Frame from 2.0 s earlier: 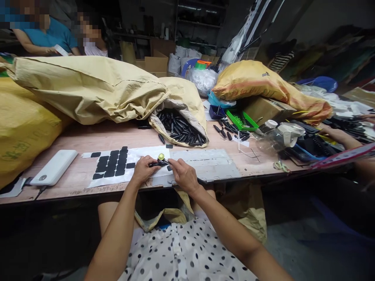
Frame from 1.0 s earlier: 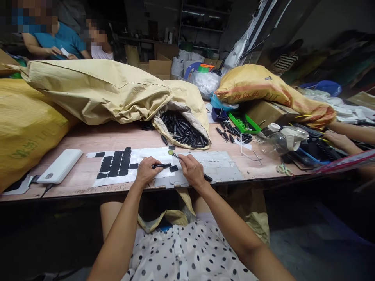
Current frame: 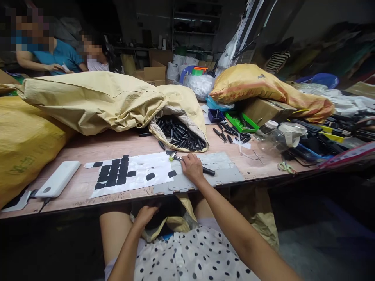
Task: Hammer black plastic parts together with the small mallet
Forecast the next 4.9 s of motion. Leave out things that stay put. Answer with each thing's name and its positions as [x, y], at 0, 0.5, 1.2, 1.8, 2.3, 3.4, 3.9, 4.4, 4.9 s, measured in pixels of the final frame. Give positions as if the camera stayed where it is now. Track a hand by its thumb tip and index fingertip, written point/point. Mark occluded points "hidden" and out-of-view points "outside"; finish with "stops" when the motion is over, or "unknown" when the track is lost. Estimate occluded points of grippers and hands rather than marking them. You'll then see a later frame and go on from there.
small mallet with yellow head and black handle: [192, 164] [193, 164] [192, 164] [192, 165] [186, 172] [191, 165] stops
black tapered plastic part: [162, 145] [162, 145] [160, 143] [159, 168] [159, 169] [160, 169] [158, 165] hidden hidden
left hand: [160, 205]/[159, 214] [163, 211]/[161, 216] [165, 145]/[161, 145] [161, 171]/[161, 168] [161, 171]/[161, 168] [162, 172]/[162, 169] [160, 166]/[160, 167] [168, 205]/[169, 208] [175, 216]/[175, 218]
right hand: [181, 161]/[181, 160] [182, 161]/[181, 160] [181, 161]/[180, 160] [182, 161]/[181, 160] [175, 167]/[170, 162] [180, 161]/[177, 157] [179, 161]/[178, 160] stops

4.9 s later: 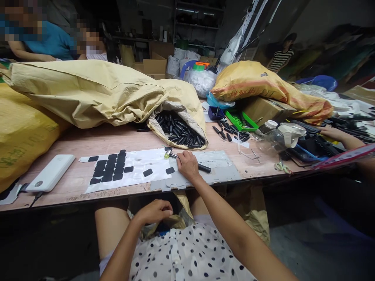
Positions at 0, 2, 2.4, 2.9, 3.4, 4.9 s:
left hand: [171, 212]/[171, 214] [146, 126]/[144, 127] [157, 139]/[155, 135] [158, 150]/[159, 145] [157, 155]/[152, 153] [144, 135]/[144, 133]

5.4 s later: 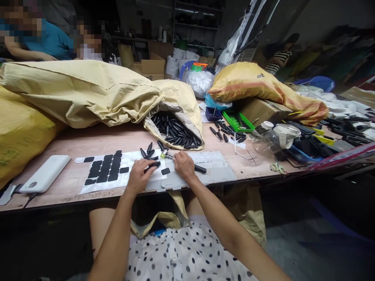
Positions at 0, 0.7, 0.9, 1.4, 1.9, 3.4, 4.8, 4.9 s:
small mallet with yellow head and black handle: [185, 162] [182, 186] [180, 187] [182, 188] [192, 171] [192, 172] [178, 182] [176, 183]
black tapered plastic part: [153, 164] [156, 175] [155, 175] [156, 176] [157, 176] hidden hidden hidden
black tapered plastic part: [152, 158] [152, 158] [152, 158] [152, 158] [152, 158] [152, 158] [152, 172] [151, 174]
black tapered plastic part: [143, 143] [151, 161] stops
left hand: [152, 164]/[154, 161] [157, 178]/[157, 176] [157, 178]/[156, 176] [156, 177]/[156, 176] [157, 178]/[157, 176] [157, 210]/[155, 211] [155, 173]/[155, 170] [155, 173]/[155, 171]
right hand: [174, 158]/[173, 158] [171, 178]/[164, 172] [168, 181]/[160, 173] [171, 181]/[163, 174] [183, 166]/[179, 163] [181, 167]/[179, 163] [166, 176]/[161, 171] [164, 177]/[160, 173]

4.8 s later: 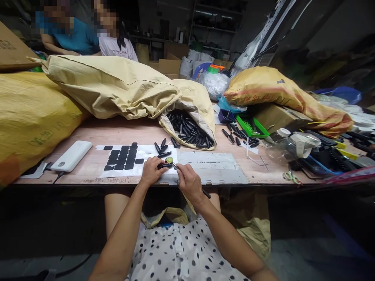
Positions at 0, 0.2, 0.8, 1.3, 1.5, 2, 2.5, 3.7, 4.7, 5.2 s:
small mallet with yellow head and black handle: [188, 178] [185, 179] [196, 169] [198, 168] [198, 167] [198, 168] [197, 168] [187, 176] [197, 168] [197, 167]
black tapered plastic part: [165, 165] [164, 167] [165, 167] [169, 184] hidden hidden hidden hidden hidden hidden
black tapered plastic part: [164, 148] [164, 148] [164, 148] [164, 148] [164, 148] [164, 148] [160, 147] [163, 165] [164, 166] [174, 186]
left hand: [165, 167]/[165, 165] [165, 167]/[165, 166] [165, 168]/[165, 165] [167, 186]/[170, 183] [165, 198]/[167, 198] [165, 204]/[167, 205] [164, 147]/[162, 150] [165, 167]/[164, 165] [165, 168]/[165, 165] [172, 189]/[174, 186]
right hand: [177, 171]/[172, 166] [174, 172]/[170, 168] [187, 162]/[182, 159] [187, 162]/[185, 160] [187, 162]/[185, 160] [187, 162]/[185, 160] [186, 162]/[185, 161] [176, 169]/[171, 165] [187, 162]/[183, 160] [186, 162]/[184, 161]

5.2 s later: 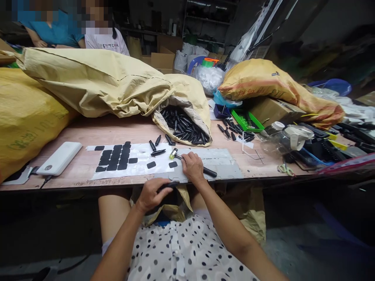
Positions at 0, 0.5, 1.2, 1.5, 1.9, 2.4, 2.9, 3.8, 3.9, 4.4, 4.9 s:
small mallet with yellow head and black handle: [193, 164] [193, 164] [193, 163] [193, 164] [185, 171] [184, 171] [191, 164] stops
black tapered plastic part: [158, 152] [158, 152] [159, 153] [161, 158] [161, 161] [161, 161] [162, 163] [171, 193] [170, 196] hidden hidden
left hand: [169, 187]/[171, 184] [163, 197]/[167, 198] [159, 154]/[159, 153] [162, 162]/[161, 158] [163, 164]/[162, 161] [162, 165]/[161, 161] [162, 165]/[161, 162] [170, 195]/[173, 192] [168, 196]/[171, 193] [174, 186]/[171, 189] [151, 147]/[148, 150]
right hand: [183, 160]/[180, 158] [182, 159]/[180, 158] [182, 159]/[180, 159] [182, 159]/[180, 158] [174, 162]/[169, 160] [172, 163]/[167, 161] [181, 156]/[177, 155] [180, 159]/[179, 159] stops

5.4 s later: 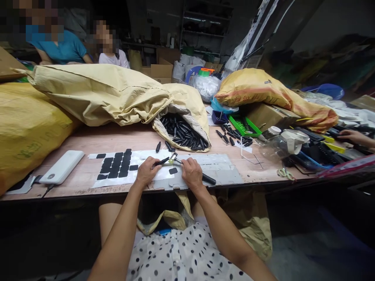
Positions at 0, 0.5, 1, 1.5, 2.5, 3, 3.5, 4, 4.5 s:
small mallet with yellow head and black handle: [193, 170] [186, 175] [186, 176] [193, 169] [195, 169] [195, 168] [194, 168] [192, 171] [185, 175]
black tapered plastic part: [158, 147] [158, 147] [158, 147] [158, 147] [158, 147] [158, 147] [162, 162] [165, 164] [163, 166]
right hand: [183, 165]/[180, 164] [175, 167]/[170, 164] [175, 169]/[168, 163] [184, 162]/[179, 157] [184, 164]/[183, 162] [184, 164]/[182, 162] [184, 163]/[182, 162] [182, 163]/[177, 159] [173, 168]/[169, 166]

